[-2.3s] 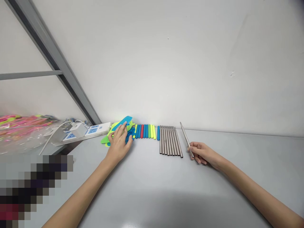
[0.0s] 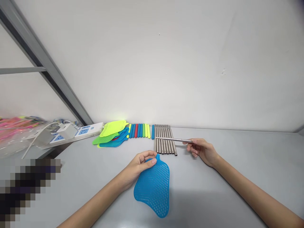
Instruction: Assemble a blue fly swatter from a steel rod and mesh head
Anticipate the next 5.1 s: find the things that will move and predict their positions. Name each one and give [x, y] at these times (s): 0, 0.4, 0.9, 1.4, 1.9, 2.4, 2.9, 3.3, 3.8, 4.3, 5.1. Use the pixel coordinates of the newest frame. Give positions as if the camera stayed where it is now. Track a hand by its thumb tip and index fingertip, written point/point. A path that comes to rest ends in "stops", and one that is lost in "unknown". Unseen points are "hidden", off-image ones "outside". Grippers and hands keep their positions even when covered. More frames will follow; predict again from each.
steel rod: [177, 140] [176, 141] [181, 142] [179, 148] [179, 148] [180, 150] [179, 154] [179, 154] [177, 153] [179, 170] [178, 174]
blue mesh swatter head: [153, 186] [153, 184] [153, 189] [153, 192] [153, 193] [150, 199] [147, 204] [146, 204] [146, 200] [140, 210] [139, 210]
left hand: [157, 161]/[158, 157] [157, 160]/[160, 159] [160, 164]/[161, 167] [162, 166]/[162, 169] [161, 166]/[162, 170] [162, 169]/[158, 176] [161, 173]/[159, 180] [162, 174]/[159, 180] [161, 172]/[157, 179] [158, 183]/[155, 188] [159, 188]/[154, 192]
right hand: [193, 141]/[185, 143] [191, 138]/[183, 138] [196, 132]/[190, 136] [192, 134]/[186, 140] [193, 133]/[187, 140] [192, 135]/[186, 142] [187, 138]/[192, 152] [186, 138]/[192, 151] [190, 136]/[187, 138] [198, 159]/[200, 165] [191, 161]/[198, 172]

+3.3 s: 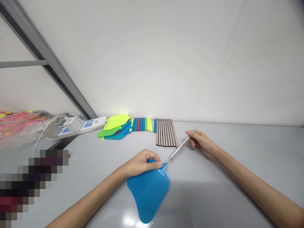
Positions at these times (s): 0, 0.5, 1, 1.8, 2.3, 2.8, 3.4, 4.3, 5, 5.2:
steel rod: [180, 147] [178, 146] [180, 161] [179, 165] [180, 164] [187, 152] [183, 147] [184, 153] [186, 156] [186, 156]
blue mesh swatter head: [149, 190] [148, 187] [143, 195] [142, 196] [142, 195] [151, 176] [149, 149] [149, 151] [150, 154] [150, 154]
left hand: [164, 164]/[160, 170] [162, 163]/[158, 169] [160, 173]/[157, 177] [161, 177]/[156, 180] [162, 174]/[156, 178] [153, 145]/[158, 149] [151, 143]/[155, 142] [152, 144]/[154, 142] [153, 149]/[154, 146] [153, 149]/[153, 147]
right hand: [188, 131]/[193, 144] [192, 129]/[189, 131] [199, 151]/[201, 157] [192, 153]/[199, 163] [193, 153]/[194, 164] [203, 144]/[200, 152] [198, 148]/[197, 155] [190, 154]/[193, 163] [191, 157]/[195, 166] [191, 157]/[194, 166]

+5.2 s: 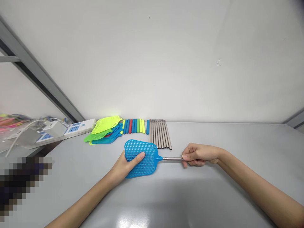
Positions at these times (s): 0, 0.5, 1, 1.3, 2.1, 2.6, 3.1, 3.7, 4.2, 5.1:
steel rod: [179, 159] [177, 156] [183, 166] [184, 170] [182, 169] [182, 169] [183, 170] [186, 178] [190, 181] [182, 146]
blue mesh swatter head: [142, 158] [141, 156] [146, 163] [147, 165] [145, 163] [146, 162] [146, 163] [148, 169] [149, 169] [213, 103]
left hand: [144, 153]/[145, 150] [143, 149]/[147, 146] [149, 157]/[151, 156] [151, 161]/[152, 160] [150, 157]/[152, 156] [147, 152]/[151, 156] [148, 152]/[151, 157] [150, 164]/[150, 161] [151, 167]/[151, 166] [141, 146]/[152, 153]
right hand: [184, 159]/[187, 168] [182, 156]/[184, 167] [172, 165]/[177, 175] [171, 169]/[179, 178] [171, 166]/[173, 178] [170, 164]/[172, 177] [170, 165]/[172, 177] [171, 174]/[176, 185] [172, 175]/[176, 186] [196, 124]/[190, 127]

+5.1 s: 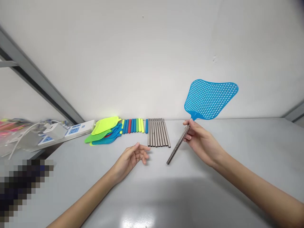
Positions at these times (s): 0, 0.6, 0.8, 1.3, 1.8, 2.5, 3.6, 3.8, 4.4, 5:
steel rod: [180, 142] [174, 147] [174, 143] [175, 143] [171, 141] [172, 139] [176, 136] stops
blue mesh swatter head: [208, 99] [203, 126] [206, 128] [210, 130] [213, 135] [214, 136] [216, 141] stops
blue handle grip: [146, 126] [146, 126] [146, 126] [146, 126] [146, 126] [146, 126] [146, 130] [146, 129] [145, 130] [139, 125]
left hand: [140, 145]/[151, 151] [148, 149]/[150, 141] [151, 145]/[153, 134] [152, 145]/[152, 130] [153, 147]/[151, 132] [155, 147]/[150, 130] [146, 140]/[148, 140] [145, 140]/[146, 140] [144, 138]/[145, 135] [138, 129]/[138, 127]
right hand: [193, 120]/[187, 124] [186, 130]/[190, 138] [187, 131]/[187, 136] [188, 134]/[185, 136] [186, 135]/[172, 132] [186, 134]/[172, 130] [186, 134]/[177, 133] unknown

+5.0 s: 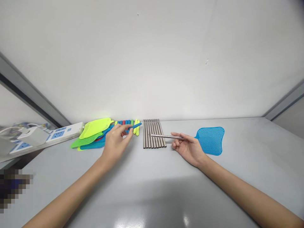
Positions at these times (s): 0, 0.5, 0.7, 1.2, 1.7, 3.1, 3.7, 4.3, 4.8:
steel rod: [172, 137] [174, 136] [174, 136] [175, 135] [178, 135] [183, 134] [183, 136] stops
blue mesh swatter head: [210, 141] [211, 145] [212, 145] [215, 145] [217, 136] [217, 134] [218, 130] [216, 127] [211, 123]
blue handle grip: [134, 127] [138, 135] [145, 140] [156, 151] [152, 143] [155, 145] [157, 146] [156, 149] [159, 151]
left hand: [133, 131]/[133, 128] [130, 126]/[133, 129] [137, 131]/[138, 136] [147, 142]/[148, 148] [150, 146]/[155, 144] [151, 146]/[156, 149] [152, 147]/[155, 153] [153, 148]/[154, 156] [155, 150]/[158, 157]
right hand: [182, 134]/[174, 133] [184, 133]/[175, 133] [184, 135]/[174, 132] [181, 135]/[173, 133] [182, 133]/[176, 134] [190, 130]/[183, 133] [190, 131]/[184, 135] [190, 130]/[184, 137] [186, 131]/[180, 138]

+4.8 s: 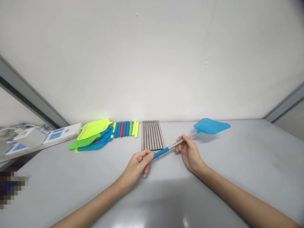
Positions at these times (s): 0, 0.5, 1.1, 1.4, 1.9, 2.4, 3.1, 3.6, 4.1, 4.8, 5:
steel rod: [181, 141] [177, 146] [176, 147] [175, 146] [180, 151] [176, 151] [177, 157] [168, 148] [171, 151] [178, 169] [177, 169]
blue mesh swatter head: [211, 126] [204, 123] [207, 124] [206, 127] [216, 135] [211, 133] [206, 136] [190, 121] [197, 130] [216, 158] [214, 157]
blue handle grip: [157, 154] [157, 165] [155, 164] [156, 164] [158, 169] [154, 170] [159, 172] [153, 165] [153, 168] [153, 178] [153, 178]
left hand: [153, 154]/[156, 160] [162, 163]/[164, 172] [159, 159]/[156, 173] [162, 162]/[158, 174] [165, 168]/[162, 177] [160, 173]/[157, 179] [164, 176]/[160, 180] [158, 166]/[158, 171] [160, 169]/[157, 175] [161, 181]/[159, 186] [160, 181]/[159, 186]
right hand: [185, 134]/[179, 142] [180, 138]/[174, 146] [179, 139]/[173, 148] [185, 136]/[178, 143] [189, 141]/[183, 147] [192, 140]/[185, 139] [186, 145]/[176, 150] [178, 150]/[172, 159] [221, 123]/[207, 125] [208, 150]/[200, 146] [205, 149]/[196, 146]

